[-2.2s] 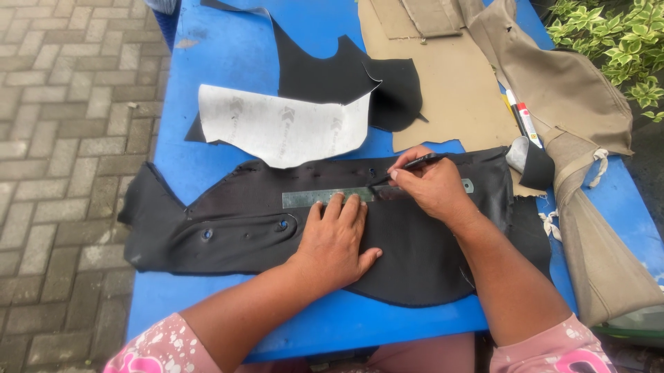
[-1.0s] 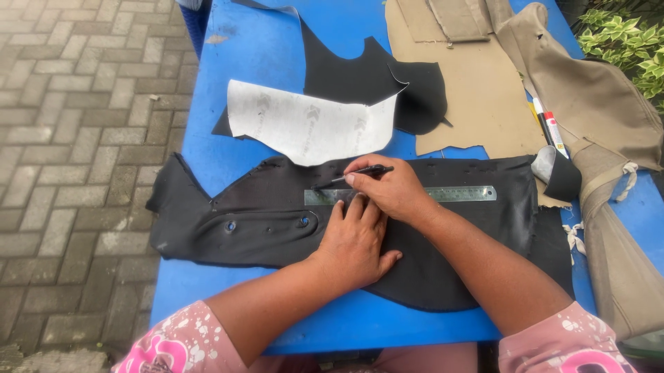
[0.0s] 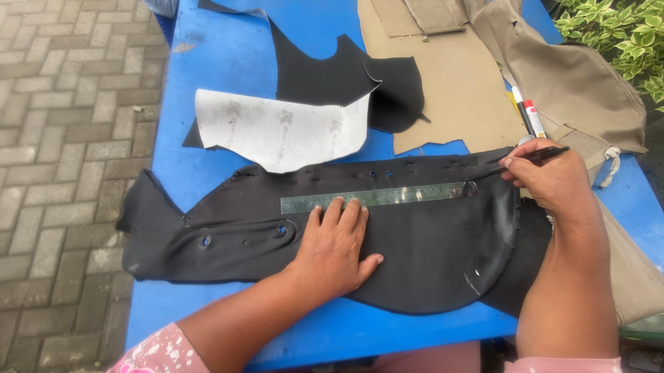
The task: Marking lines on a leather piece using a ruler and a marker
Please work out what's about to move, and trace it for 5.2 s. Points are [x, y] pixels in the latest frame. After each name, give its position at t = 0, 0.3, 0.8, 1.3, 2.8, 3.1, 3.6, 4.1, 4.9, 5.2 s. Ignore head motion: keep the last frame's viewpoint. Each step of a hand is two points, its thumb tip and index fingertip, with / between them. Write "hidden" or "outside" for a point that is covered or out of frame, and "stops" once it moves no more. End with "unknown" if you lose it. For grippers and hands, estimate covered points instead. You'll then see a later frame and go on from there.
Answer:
black marker pen: [517, 164] [524, 165] [476, 178] [413, 196] [514, 167] [489, 164] [439, 171] [508, 159] [417, 175] [329, 177]
right hand: [505, 158]/[508, 161] [506, 173]/[502, 172] [465, 188]/[466, 185] [392, 197]/[398, 199] [499, 177]/[495, 174] [458, 167]/[463, 157] [420, 174]/[423, 172] [496, 163]/[494, 161] [401, 182]/[400, 171] [317, 184]/[318, 173]

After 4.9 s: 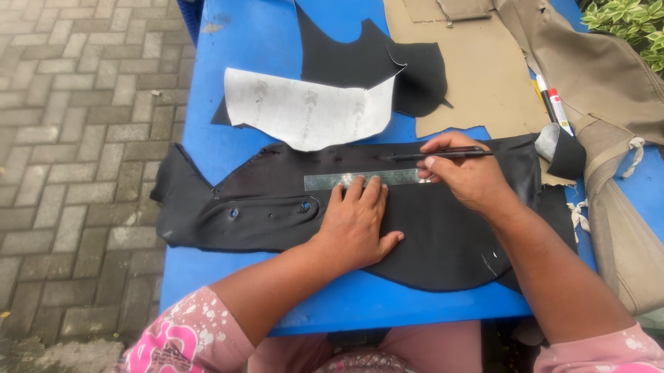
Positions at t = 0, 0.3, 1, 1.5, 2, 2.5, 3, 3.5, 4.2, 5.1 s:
black marker pen: [441, 155] [354, 155] [446, 142] [536, 140] [510, 144] [435, 166] [513, 146] [466, 132] [324, 188] [486, 167]
left hand: [400, 236]/[382, 188] [400, 237]/[382, 190] [399, 236]/[383, 189] [401, 236]/[384, 184] [399, 233]/[382, 187] [399, 233]/[383, 187] [398, 234]/[382, 188] [401, 234]/[383, 188] [404, 226]/[375, 217] [404, 238]/[389, 190]
right hand: [425, 161]/[423, 151] [342, 161]/[343, 150] [431, 147]/[431, 142] [530, 144]/[522, 145] [501, 156]/[501, 158] [426, 169]/[420, 164] [495, 150]/[500, 151] [447, 134]/[455, 126] [306, 190]/[309, 186] [473, 171]/[468, 171]

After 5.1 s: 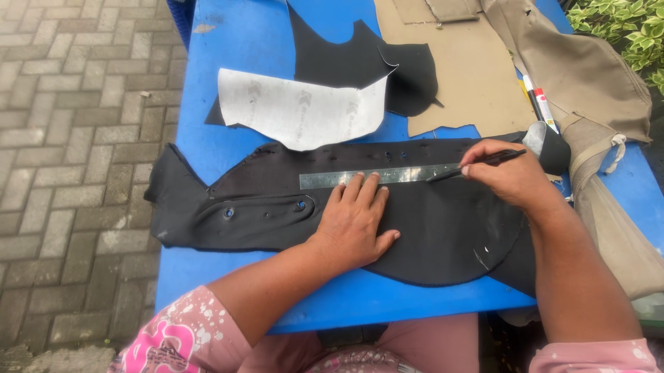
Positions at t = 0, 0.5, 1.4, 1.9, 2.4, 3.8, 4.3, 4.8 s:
black marker pen: [477, 165] [359, 157] [478, 140] [519, 141] [514, 145] [430, 165] [445, 150] [485, 142]
left hand: [399, 235]/[384, 187] [390, 232]/[366, 188] [389, 230]/[372, 184] stops
right hand: [465, 169]/[460, 168] [351, 164]/[346, 155] [467, 145]/[463, 141] [503, 150]/[505, 144] [503, 151]/[505, 151] [418, 169]/[415, 168] [430, 151]/[430, 146] [468, 146]/[473, 145]

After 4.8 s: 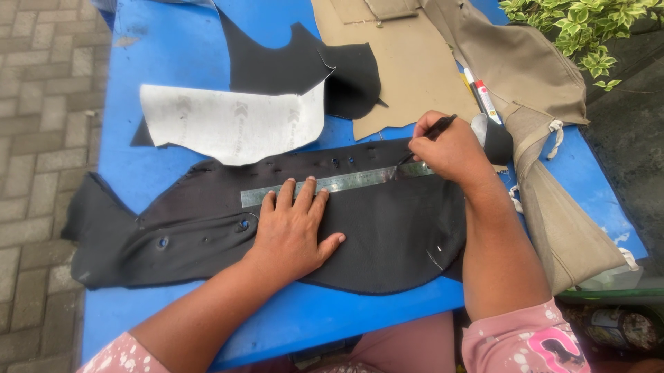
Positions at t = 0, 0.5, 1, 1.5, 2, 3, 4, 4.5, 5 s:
black marker pen: [426, 140] [447, 134] [459, 135] [442, 136] [373, 171] [431, 126] [279, 161] [394, 136] [380, 130]
right hand: [410, 146]/[415, 144] [432, 138]/[434, 136] [447, 135]/[449, 135] [435, 149]/[436, 150] [358, 179]/[357, 175] [415, 133]/[419, 119] [268, 169]/[269, 162] [380, 141]/[384, 136] [364, 134]/[367, 125]

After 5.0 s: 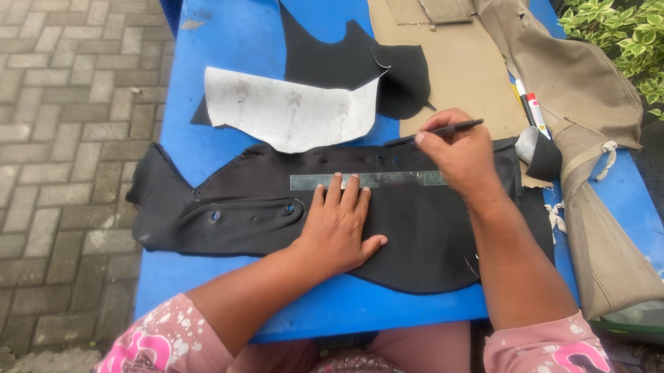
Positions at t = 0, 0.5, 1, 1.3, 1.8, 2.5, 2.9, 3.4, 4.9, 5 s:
black marker pen: [434, 133] [312, 176] [326, 184] [406, 175] [520, 168] [433, 138] [433, 153] [423, 161] [489, 147] [481, 150]
left hand: [386, 241]/[365, 190] [387, 236]/[356, 207] [392, 239]/[365, 214] [385, 238]/[370, 221] [381, 235]/[373, 191] [410, 221]/[392, 172] [406, 239]/[390, 190] stops
right hand: [417, 135]/[421, 127] [296, 180]/[294, 172] [316, 191]/[314, 185] [396, 176]/[394, 169] [507, 168]/[507, 169] [415, 141]/[421, 133] [421, 142]/[426, 148] [395, 161]/[401, 160] [474, 168]/[479, 168] [472, 170]/[476, 170]

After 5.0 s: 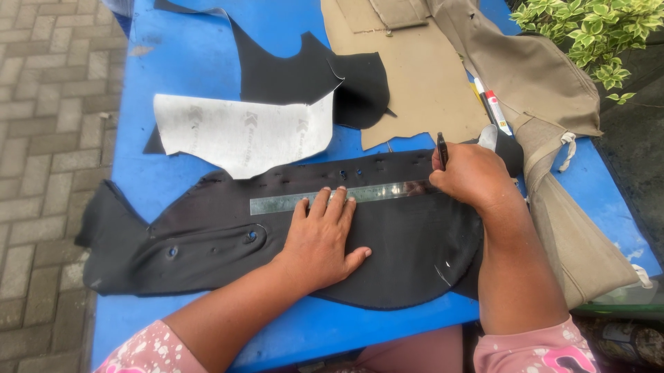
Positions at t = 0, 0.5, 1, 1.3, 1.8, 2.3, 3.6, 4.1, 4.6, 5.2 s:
black marker pen: [441, 154] [394, 174] [387, 181] [437, 158] [379, 176] [460, 150] [395, 169] [408, 172] [321, 161] [302, 163]
left hand: [370, 249]/[352, 200] [371, 251]/[351, 201] [370, 251]/[348, 196] [370, 251]/[348, 199] [370, 251]/[349, 199] [369, 249]/[348, 199] [370, 249]/[349, 195] [370, 250]/[350, 199] [364, 253]/[339, 204] [362, 255]/[334, 205]
right hand: [433, 176]/[438, 174] [384, 183]/[384, 184] [362, 193]/[363, 190] [416, 181]/[418, 176] [359, 185]/[358, 175] [441, 161]/[443, 158] [379, 187]/[386, 187] [390, 187]/[388, 182] [301, 173]/[308, 161] [290, 176]/[292, 168]

